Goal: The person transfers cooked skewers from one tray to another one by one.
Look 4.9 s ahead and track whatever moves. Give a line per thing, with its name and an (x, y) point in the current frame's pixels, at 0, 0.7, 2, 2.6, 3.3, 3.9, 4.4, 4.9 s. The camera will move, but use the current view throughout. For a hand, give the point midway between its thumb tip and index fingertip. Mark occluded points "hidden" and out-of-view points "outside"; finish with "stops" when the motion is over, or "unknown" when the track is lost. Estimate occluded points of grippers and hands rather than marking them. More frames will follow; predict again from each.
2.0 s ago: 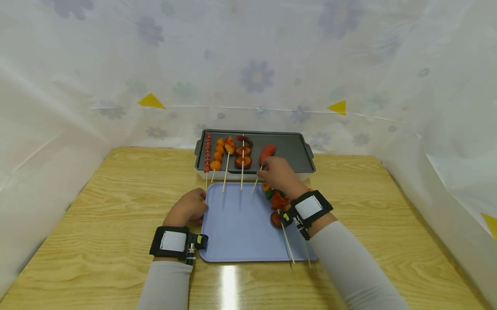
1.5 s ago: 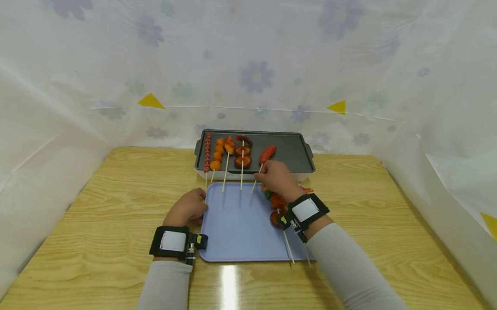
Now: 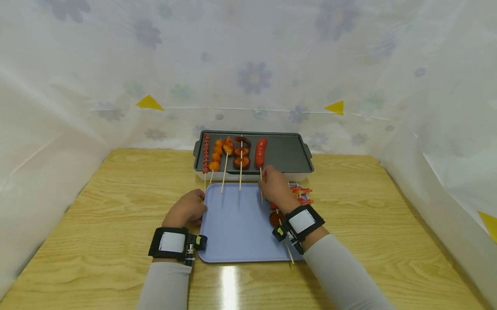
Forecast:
red sausage skewer: (260, 153) (260, 149) (265, 160) (267, 167) (262, 187) (258, 200) stops
right hand: (264, 180) (265, 178) (267, 192) (272, 201) (271, 216) (268, 224) (266, 226) (263, 232)

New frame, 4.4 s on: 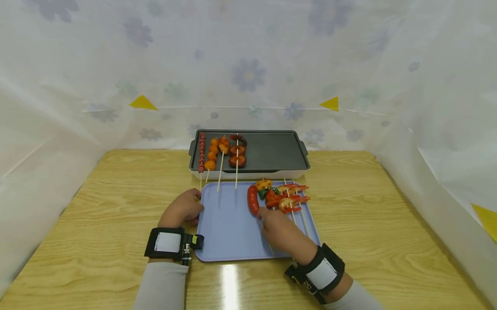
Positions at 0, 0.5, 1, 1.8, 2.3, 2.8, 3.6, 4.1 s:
left hand: (203, 204) (203, 204) (203, 204) (203, 204) (203, 204) (203, 204) (203, 204) (198, 192)
right hand: (263, 224) (260, 230) (258, 222) (315, 194) (307, 199) stops

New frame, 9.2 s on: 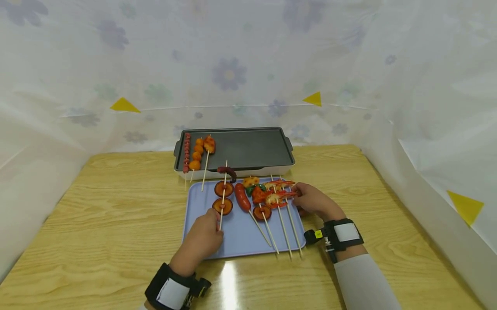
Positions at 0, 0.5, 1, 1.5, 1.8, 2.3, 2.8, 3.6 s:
mushroom and octopus skewer: (224, 189) (223, 200) stops
left hand: (222, 228) (219, 238) (221, 239) (225, 238) (226, 228) (226, 209) (225, 190) unknown

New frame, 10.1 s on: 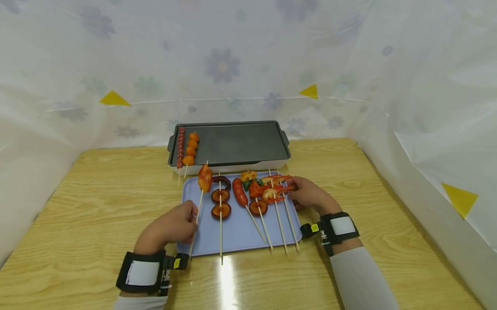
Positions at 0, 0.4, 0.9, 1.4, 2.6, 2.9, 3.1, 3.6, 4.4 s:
chicken wing skewer: (205, 179) (206, 185) (206, 188) stops
left hand: (199, 223) (198, 229) (198, 231) (197, 231) (204, 217) (202, 201) (202, 194) (207, 185) (202, 173)

